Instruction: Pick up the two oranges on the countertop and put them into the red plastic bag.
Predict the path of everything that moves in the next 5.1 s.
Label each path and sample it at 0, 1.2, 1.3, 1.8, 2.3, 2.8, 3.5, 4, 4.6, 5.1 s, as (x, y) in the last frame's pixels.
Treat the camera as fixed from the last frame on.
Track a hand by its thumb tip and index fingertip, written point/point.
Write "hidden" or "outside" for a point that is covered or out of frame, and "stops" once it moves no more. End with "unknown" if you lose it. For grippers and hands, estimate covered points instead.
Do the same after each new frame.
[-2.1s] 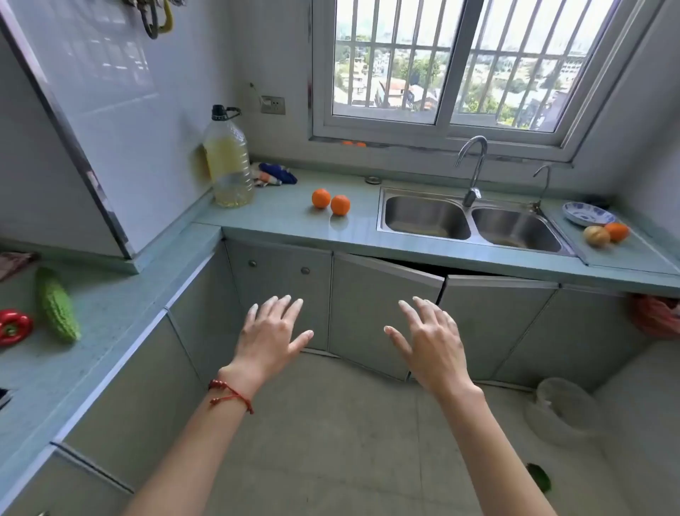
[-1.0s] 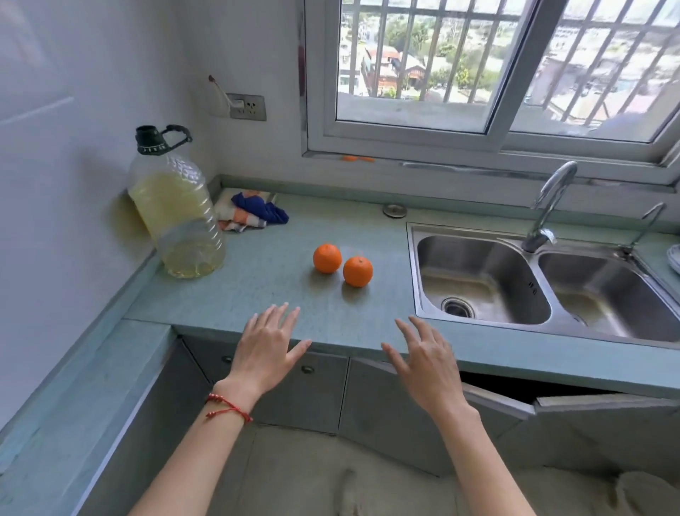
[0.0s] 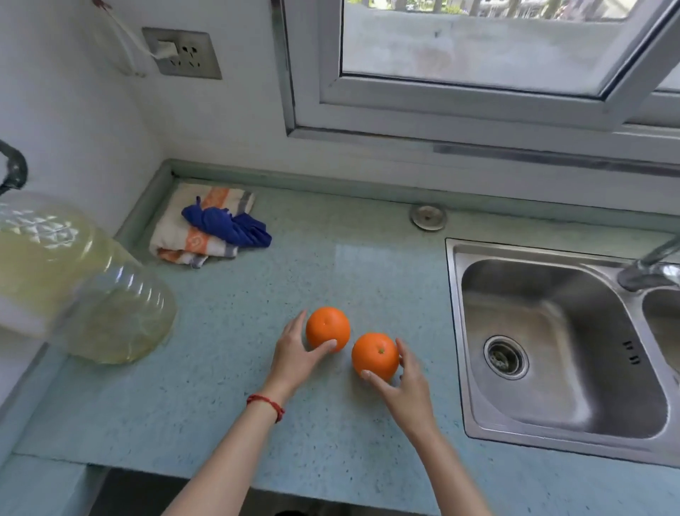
orange: (328, 329) (237, 429) (220, 472) outside hidden hidden hidden hidden hidden hidden
orange: (375, 356) (325, 379) (311, 397) outside outside hidden hidden hidden hidden hidden
left hand: (337, 343)/(306, 311) (259, 430)/(220, 408) (241, 479)/(202, 450) outside unknown
right hand: (360, 374)/(394, 339) (316, 398)/(324, 348) (304, 421)/(307, 366) outside unknown

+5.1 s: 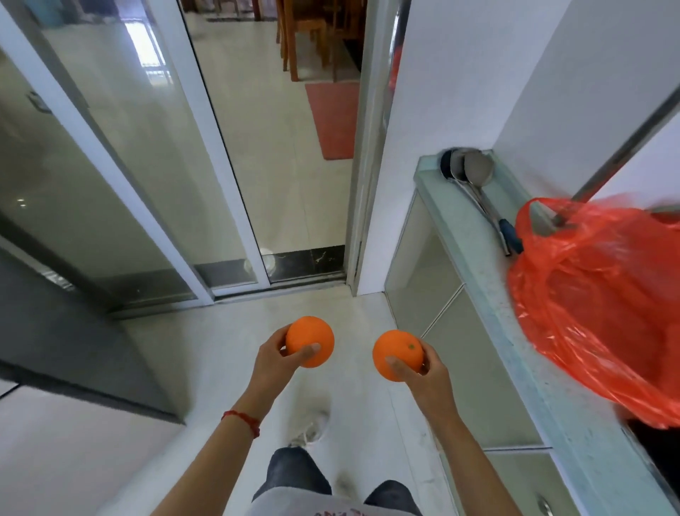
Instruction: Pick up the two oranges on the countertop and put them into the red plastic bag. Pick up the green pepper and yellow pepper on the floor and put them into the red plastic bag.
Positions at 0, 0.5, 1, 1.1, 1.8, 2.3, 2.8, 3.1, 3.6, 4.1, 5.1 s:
orange: (309, 342) (382, 283) (480, 302) (497, 300) (597, 274) (610, 276) (607, 277) (605, 279) (605, 281) (605, 281) hidden
orange: (398, 355) (445, 335) (537, 380) (557, 378) (651, 333) (647, 327) (644, 328) (640, 326) (641, 329) (641, 329) hidden
left hand: (317, 343)/(297, 322) (391, 290)/(384, 269) (489, 301)/(484, 295) (508, 302)/(500, 295) (619, 274)/(597, 267) (638, 274)/(607, 275) (638, 274)/(605, 272) (624, 281)/(606, 265) (612, 281)/(615, 263) (648, 347)/(655, 340) outside
right hand: (384, 359)/(407, 335) (435, 327)/(463, 324) (528, 367)/(563, 378) (549, 366)/(586, 377) (649, 317)/outside (648, 310)/(676, 336) (643, 309)/(678, 340) (645, 309)/outside (652, 314)/outside (679, 409)/outside outside

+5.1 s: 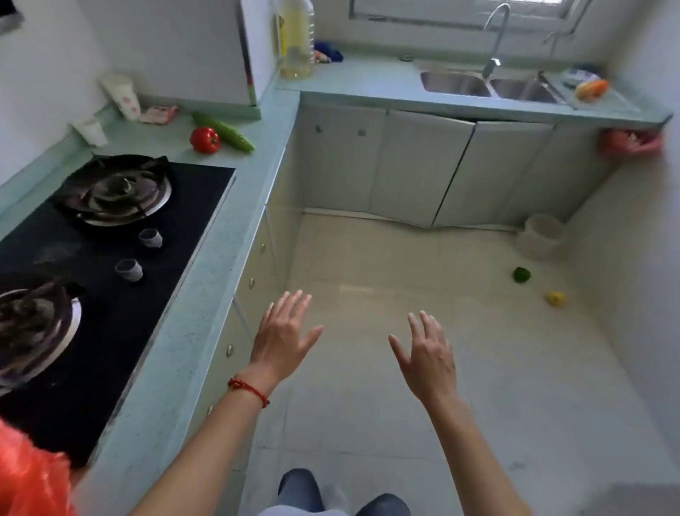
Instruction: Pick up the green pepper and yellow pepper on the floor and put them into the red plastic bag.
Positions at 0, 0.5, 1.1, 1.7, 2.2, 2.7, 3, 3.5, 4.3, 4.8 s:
left hand: (321, 323)/(306, 295) (404, 334)/(393, 306) (499, 317)/(481, 295) (543, 240)/(526, 233) (574, 202)/(557, 201) (607, 181)/(593, 175) (604, 180)/(597, 176) (595, 189)/(589, 187) (543, 246)/(537, 244) (523, 265)/(509, 264)
right hand: (392, 337)/(411, 324) (464, 375)/(491, 364) (561, 364)/(588, 358) (593, 281)/(613, 281) (618, 237)/(634, 241) (649, 205)/(661, 209) (644, 202)/(655, 207) (628, 210)/(637, 217) (573, 266)/(579, 269) (556, 283)/(562, 289)

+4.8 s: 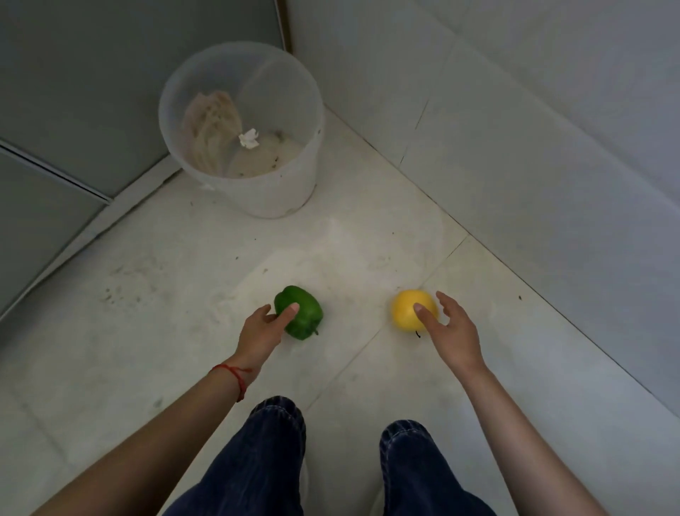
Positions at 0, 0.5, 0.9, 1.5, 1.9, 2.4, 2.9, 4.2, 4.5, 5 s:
green bell pepper: (299, 312) (301, 311) (312, 307) (293, 339) hidden hidden hidden hidden hidden hidden
round yellow pepper: (413, 311) (411, 312) (413, 312) (474, 360) hidden hidden hidden hidden hidden hidden
left hand: (297, 304)/(268, 303) (312, 305)/(295, 310) (320, 304)/(307, 308) (303, 342)/(282, 336) unknown
right hand: (416, 304)/(436, 290) (401, 307)/(427, 292) (402, 305)/(425, 293) (468, 354)/(484, 331) unknown

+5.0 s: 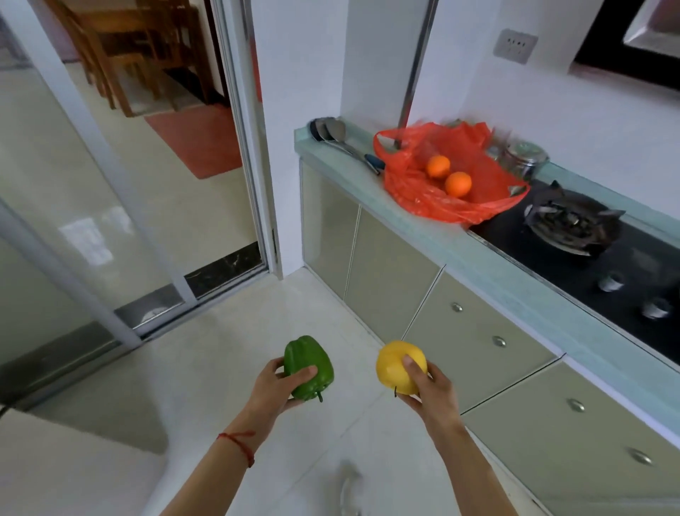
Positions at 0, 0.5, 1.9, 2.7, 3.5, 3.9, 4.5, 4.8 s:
green bell pepper: (308, 367) (351, 253) (421, 171) (428, 174) stops
round yellow pepper: (402, 367) (421, 253) (443, 182) (449, 190) stops
left hand: (315, 368)/(298, 357) (359, 246)/(343, 246) (430, 163)/(418, 166) (435, 167)/(427, 169) (425, 158)/(420, 155) (416, 164)/(412, 165) (437, 202)/(434, 201) (470, 234)/(475, 225)
right hand: (403, 358)/(406, 357) (424, 243)/(425, 247) (443, 173)/(445, 177) (448, 174)/(457, 190) (456, 168)/(469, 175) (447, 184)/(463, 186) (474, 238)/(496, 241) (501, 269)/(523, 289)

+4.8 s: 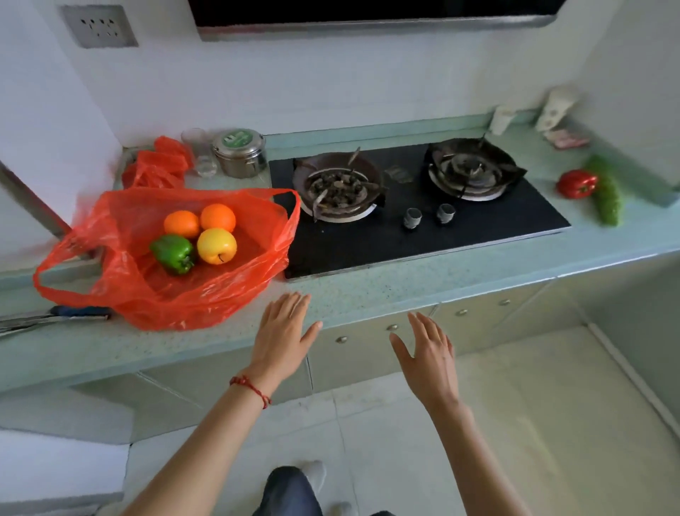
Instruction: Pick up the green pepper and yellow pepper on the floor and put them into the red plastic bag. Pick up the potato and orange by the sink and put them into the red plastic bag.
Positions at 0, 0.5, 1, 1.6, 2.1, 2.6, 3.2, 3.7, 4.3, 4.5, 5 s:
left hand: (321, 319)/(306, 293) (439, 339)/(429, 322) (545, 438)/(550, 404) outside outside outside unknown
right hand: (393, 333)/(409, 316) (517, 395)/(539, 397) outside outside outside outside unknown

